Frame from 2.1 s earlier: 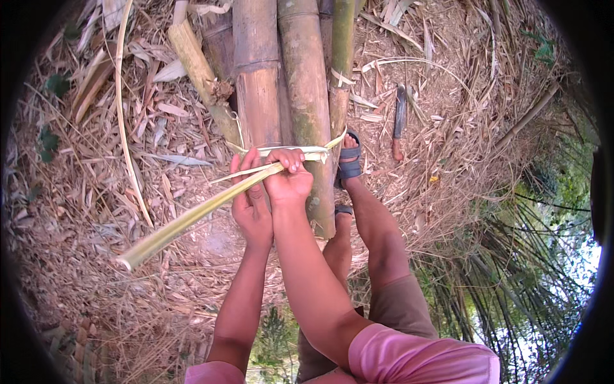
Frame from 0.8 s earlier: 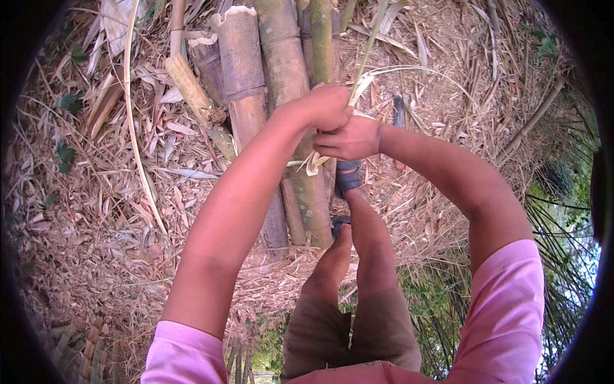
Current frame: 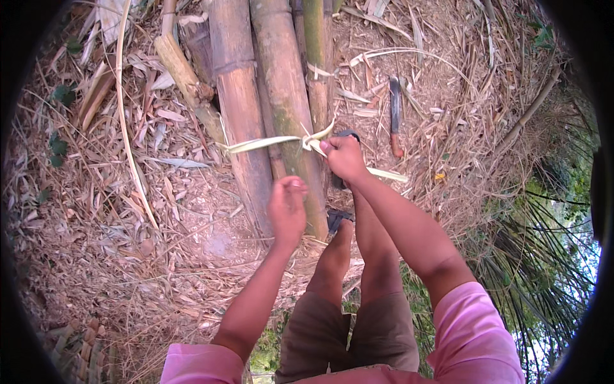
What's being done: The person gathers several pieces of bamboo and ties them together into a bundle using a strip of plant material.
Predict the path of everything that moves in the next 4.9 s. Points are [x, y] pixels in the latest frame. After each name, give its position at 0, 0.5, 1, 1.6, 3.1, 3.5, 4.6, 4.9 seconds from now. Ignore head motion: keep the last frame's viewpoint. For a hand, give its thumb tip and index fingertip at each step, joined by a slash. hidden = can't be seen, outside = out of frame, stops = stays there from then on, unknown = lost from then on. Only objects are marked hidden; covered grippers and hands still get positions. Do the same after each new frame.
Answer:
pale green binding strip: [309, 143] [310, 141] [307, 148] [262, 147] [300, 145] [308, 143] [312, 144] [314, 148]
left hand: [297, 182]/[299, 180] [303, 194]/[314, 209] [276, 182]/[253, 191] [241, 148]/[232, 152] [279, 179]/[242, 180] [282, 171]/[246, 176] [287, 171]/[251, 178] [271, 178]/[249, 182]
right hand: [321, 146]/[322, 154] [306, 165]/[307, 160] [308, 166]/[293, 167] [290, 167]/[272, 155] [311, 136]/[309, 130] [316, 137]/[321, 133] [318, 139]/[335, 143] [322, 143]/[329, 151]

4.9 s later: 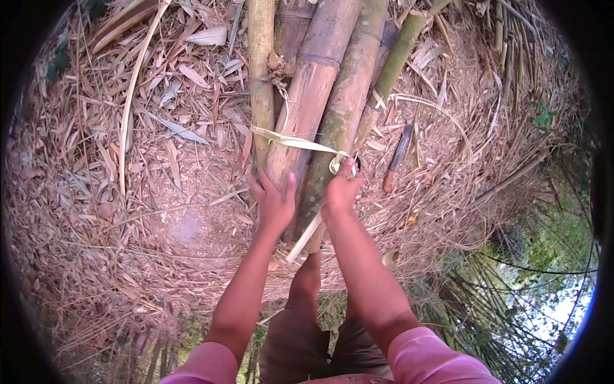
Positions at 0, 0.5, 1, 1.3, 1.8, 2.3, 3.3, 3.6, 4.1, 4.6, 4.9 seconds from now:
pale green binding strip: [338, 161] [337, 162] [336, 162] [335, 165] [330, 164] [333, 167] [328, 166] [326, 166] [316, 160] [321, 151] [323, 151]
left hand: [291, 177]/[260, 174] [307, 200]/[295, 196] [306, 148]/[306, 144] [337, 143]/[345, 136] [319, 145]/[328, 131] [307, 146]/[324, 126] [308, 141]/[317, 127] [305, 140]/[319, 127] [300, 141]/[326, 122] [298, 170]/[306, 141] [307, 151]/[317, 138]
right hand: [350, 160]/[347, 168] [355, 160]/[339, 168] [347, 166]/[336, 164] [348, 173]/[334, 167] [339, 171]/[331, 165] [332, 181]/[335, 162] [332, 201]/[344, 164] [332, 187]/[345, 149] [312, 178]/[335, 149] [319, 166]/[332, 153] [325, 156]/[336, 153]

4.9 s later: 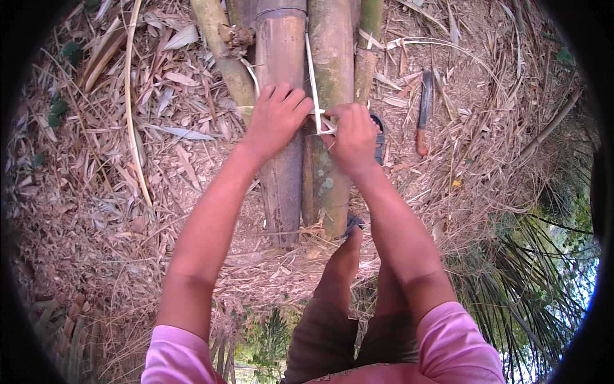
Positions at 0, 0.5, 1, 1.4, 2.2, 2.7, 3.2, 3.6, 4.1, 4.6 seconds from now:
pale green binding strip: [318, 115] [320, 117] [329, 119] [322, 116] [336, 122] [339, 110] [348, 110] [344, 118] [352, 121] [320, 126]
left hand: [302, 120]/[307, 103] [300, 114]/[303, 109] [300, 110]/[305, 103] [302, 120]/[304, 106] [318, 159]/[299, 145] [344, 121]/[320, 104] [366, 120]/[350, 100] [357, 122]/[328, 102] [359, 124]/[350, 94] [370, 125]/[369, 101]
right hand: [320, 120]/[332, 113] [325, 140]/[332, 109] [302, 86]/[324, 89] [335, 99]/[348, 96] [357, 125]/[364, 117] [365, 92]/[363, 87] [363, 112]/[365, 110] [353, 126]/[359, 130] [352, 132]/[351, 130] [414, 129]/[423, 97]

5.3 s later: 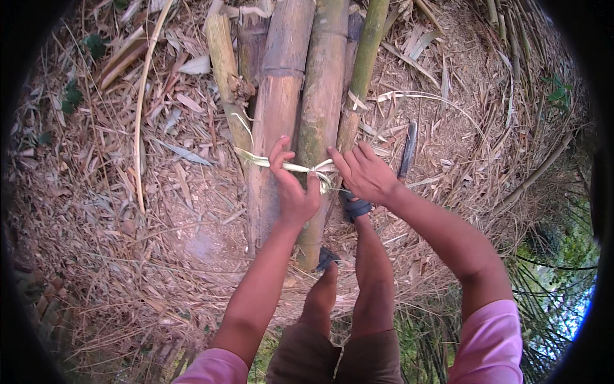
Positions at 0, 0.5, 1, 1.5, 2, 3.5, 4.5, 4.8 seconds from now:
bundle of bamboo poles: [296, 123] [296, 123] [296, 123] [296, 123] [296, 123] [296, 123] [262, 106] [215, 88]
pale green binding strip: [317, 171] [323, 172] [330, 169] [327, 166] [327, 170] [326, 180] [223, 185] [152, 158]
left hand: [310, 171]/[298, 151] [335, 182]/[310, 160] [330, 185]/[319, 160] [332, 185]/[319, 160] [336, 182]/[317, 159] [339, 228]/[347, 232] [219, 224]/[221, 262] [143, 188]/[147, 227]
right hand: [347, 171]/[335, 145] [344, 176]/[351, 156] [355, 161]/[350, 183] [347, 171]/[331, 147] [349, 162]/[341, 148] [322, 203]/[333, 199] [204, 199]/[226, 211] [139, 169]/[157, 179]

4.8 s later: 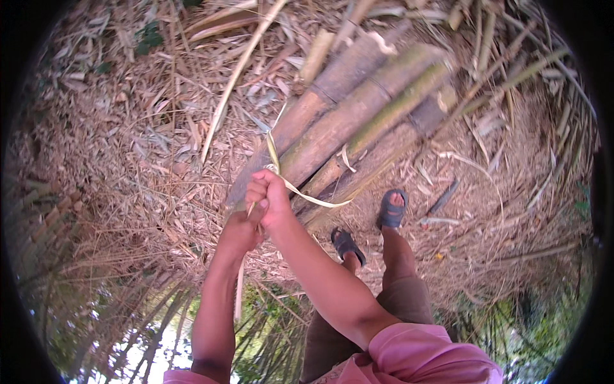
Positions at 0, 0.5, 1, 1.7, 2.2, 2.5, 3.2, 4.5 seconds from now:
bundle of bamboo poles: [336, 132] [300, 137] [286, 151] [290, 150] [289, 145] [289, 140] [298, 116] [298, 124]
pale green binding strip: [272, 171] [276, 166] [290, 165] [307, 162] [281, 147] [269, 136] [224, 113] [222, 111]
left hand: [268, 198]/[262, 224] [295, 189]/[312, 202] [353, 178]/[345, 172] [291, 175]/[272, 147] [281, 174]/[266, 134] [270, 166]/[259, 127] [240, 136]/[238, 107] [205, 131]/[215, 123]
right hand: [254, 173]/[271, 186] [282, 175]/[283, 181] [306, 180]/[305, 171] [319, 160]/[328, 151] [288, 161]/[290, 165] [275, 158]/[283, 152] [224, 106]/[233, 116] [224, 112]/[230, 125]

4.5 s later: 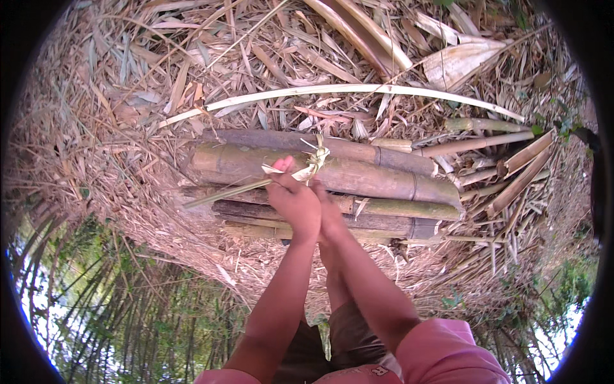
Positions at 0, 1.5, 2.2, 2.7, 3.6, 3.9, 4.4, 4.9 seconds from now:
pale green binding strip: [312, 165] [312, 156] [316, 154] [331, 157] [327, 169] [318, 174] [317, 168] [317, 164]
left hand: [276, 171]/[282, 160] [362, 149]/[353, 149] [371, 154]/[358, 132] [313, 199]/[293, 198] [323, 201]/[306, 207] [312, 199]/[304, 202] [318, 201]/[300, 204] [320, 198]/[308, 210]
right hand: [317, 173]/[304, 184] [377, 139]/[352, 131] [393, 144]/[379, 137] [383, 205]/[374, 198] [317, 221]/[315, 224] [310, 219]/[304, 225] [314, 226]/[310, 217] [297, 228]/[313, 213]

